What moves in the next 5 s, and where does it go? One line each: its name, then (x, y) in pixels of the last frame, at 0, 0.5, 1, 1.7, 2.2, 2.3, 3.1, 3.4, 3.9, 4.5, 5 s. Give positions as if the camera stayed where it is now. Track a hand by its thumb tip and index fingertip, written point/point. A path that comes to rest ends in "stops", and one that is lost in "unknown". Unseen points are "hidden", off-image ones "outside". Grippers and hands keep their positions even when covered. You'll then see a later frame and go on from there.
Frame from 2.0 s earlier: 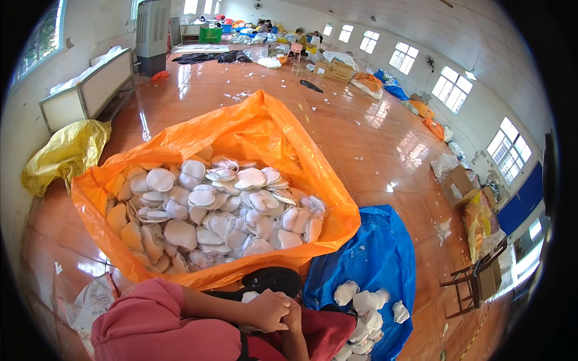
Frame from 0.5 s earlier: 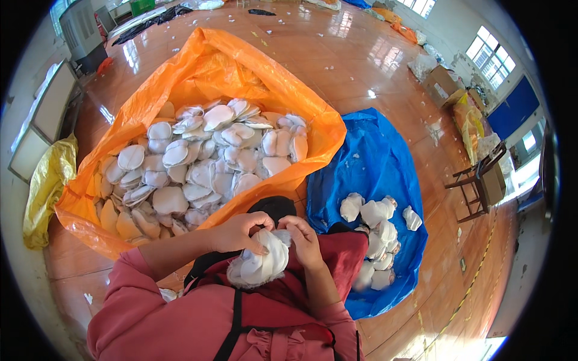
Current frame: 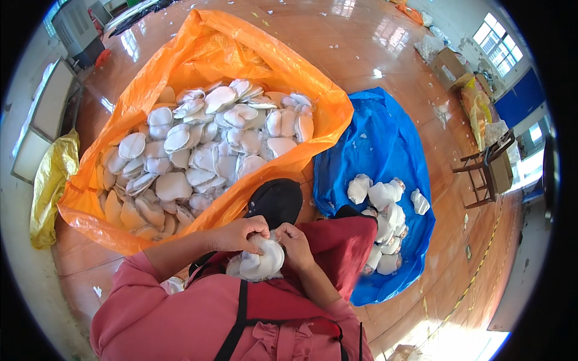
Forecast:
bundle of white fabric pads: (258, 259) (262, 264) (263, 260) (264, 262) (261, 262) (262, 262) (263, 261) (259, 262) (270, 264) (278, 254) (269, 246)
left hand: (261, 255)/(265, 241) (264, 265)/(270, 254) (255, 259)/(260, 256) (256, 261)/(262, 257) (254, 261)/(259, 251) (252, 263)/(256, 252) (250, 265)/(258, 258) (260, 257)/(258, 249) (265, 270)/(265, 255) (279, 257)/(278, 231) (266, 250)/(266, 228)
right hand: (274, 233)/(274, 235) (275, 233)/(276, 239) (279, 236)/(277, 239) (268, 249)/(269, 243) (272, 249)/(276, 250) (274, 253)/(277, 254) (268, 250)/(277, 245) (269, 245)/(271, 238) (273, 234)/(272, 239) (285, 218)/(284, 216) (287, 242)/(280, 217)

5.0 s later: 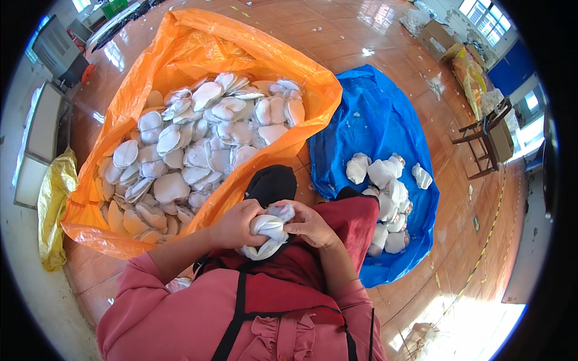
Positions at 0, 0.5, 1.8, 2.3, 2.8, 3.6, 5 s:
bundle of white fabric pads: (267, 235) (259, 235) (256, 241) (260, 241) (258, 243) (250, 241) (249, 241)
left hand: (265, 239)/(262, 216) (258, 234)/(255, 217) (252, 232)/(254, 225) (254, 240)/(249, 230) (247, 246)/(243, 235) (251, 241)/(240, 231) (245, 239)/(246, 232)
right hand: (284, 229)/(275, 204) (270, 227)/(270, 203) (265, 230)/(265, 217) (266, 233)/(268, 219) (272, 250)/(267, 228) (251, 246)/(260, 233) (255, 244)/(255, 232)

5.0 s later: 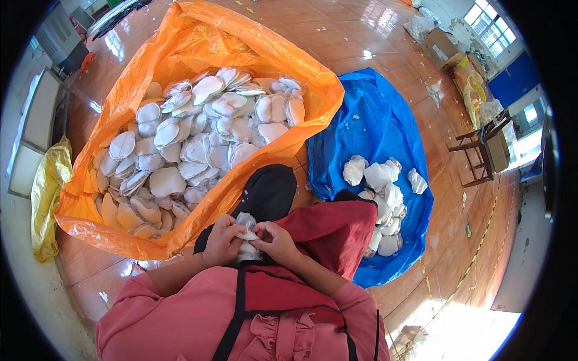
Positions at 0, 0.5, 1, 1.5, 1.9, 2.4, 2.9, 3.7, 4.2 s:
bundle of white fabric pads: (247, 240) (249, 241) (242, 245) (236, 252) (239, 252) (234, 251) (233, 252) (238, 253) (243, 252)
left hand: (243, 238)/(245, 231) (247, 249)/(247, 238) (241, 235)/(237, 218) (248, 235)/(246, 232) (242, 230)/(246, 230) (230, 230)/(235, 227) (230, 240)/(239, 236) (243, 245)/(246, 240) (248, 239)/(250, 237)
right hand: (252, 243)/(253, 231) (254, 242)/(253, 234) (255, 251)/(254, 245) (252, 248)/(255, 243) (252, 252)/(257, 247) (260, 258)/(261, 255) (250, 251)/(248, 240) (255, 249)/(256, 243) (259, 243)/(259, 239)

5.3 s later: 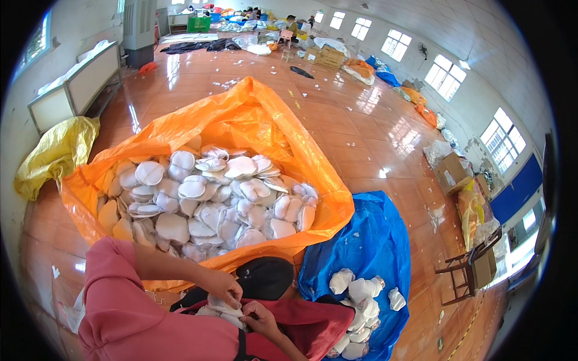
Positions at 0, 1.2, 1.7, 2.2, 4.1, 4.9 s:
bundle of white fabric pads: (223, 310) (220, 311) (246, 304) (251, 303) (283, 272) (284, 281)
left hand: (237, 309)/(232, 305) (239, 320)/(233, 313) (269, 288)/(264, 293) (278, 286)/(276, 292) (283, 297)/(300, 276) (278, 291)/(295, 277)
right hand: (239, 319)/(244, 315) (243, 318)/(247, 314) (266, 304)/(271, 303) (270, 308)/(272, 297) (290, 287)/(292, 286) (290, 284)/(291, 290)

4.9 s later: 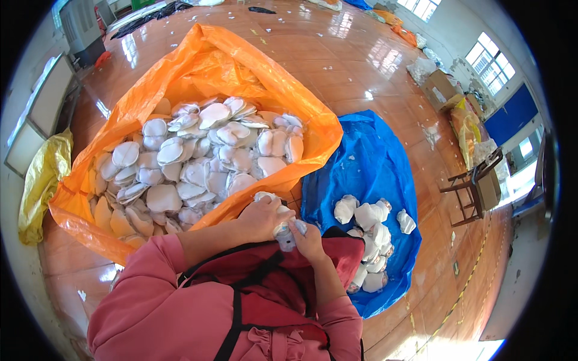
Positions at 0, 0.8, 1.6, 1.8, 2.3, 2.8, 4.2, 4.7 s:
bundle of white fabric pads: (281, 222) (281, 223) (282, 221) (282, 236) (285, 263) (275, 268) (265, 272) (271, 275)
left hand: (278, 235)/(292, 215) (275, 226)/(275, 215) (279, 243)/(295, 218) (276, 259)/(287, 227) (269, 285)/(284, 252) (267, 284)/(268, 265) (276, 262)/(269, 265) (273, 264)/(271, 273)
right hand: (289, 224)/(291, 230) (294, 220)/(288, 223) (299, 219)/(297, 221) (294, 227)/(295, 226) (287, 251)/(287, 250) (280, 253)/(279, 255) (277, 248)/(278, 247) (293, 249)/(289, 255)

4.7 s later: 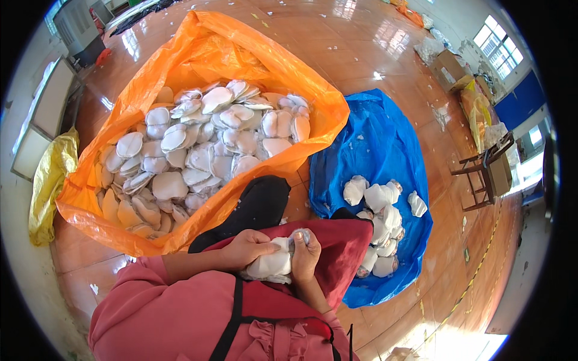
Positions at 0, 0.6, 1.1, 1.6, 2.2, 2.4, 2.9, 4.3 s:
bundle of white fabric pads: (275, 259) (279, 255) (289, 248) (284, 248) (267, 243) (265, 242) (262, 243) (262, 236)
left hand: (276, 248)/(274, 258) (277, 253)/(262, 246) (280, 265)/(290, 245) (272, 248)/(279, 241) (261, 239)/(267, 226) (260, 241)/(265, 225) (256, 243)/(257, 229) (251, 236)/(256, 223)
right hand: (297, 232)/(293, 238) (304, 231)/(301, 237) (292, 218)/(289, 225) (302, 222)/(293, 219) (279, 244)/(285, 215) (274, 241)/(283, 215) (270, 235)/(279, 221) (266, 234)/(271, 215)

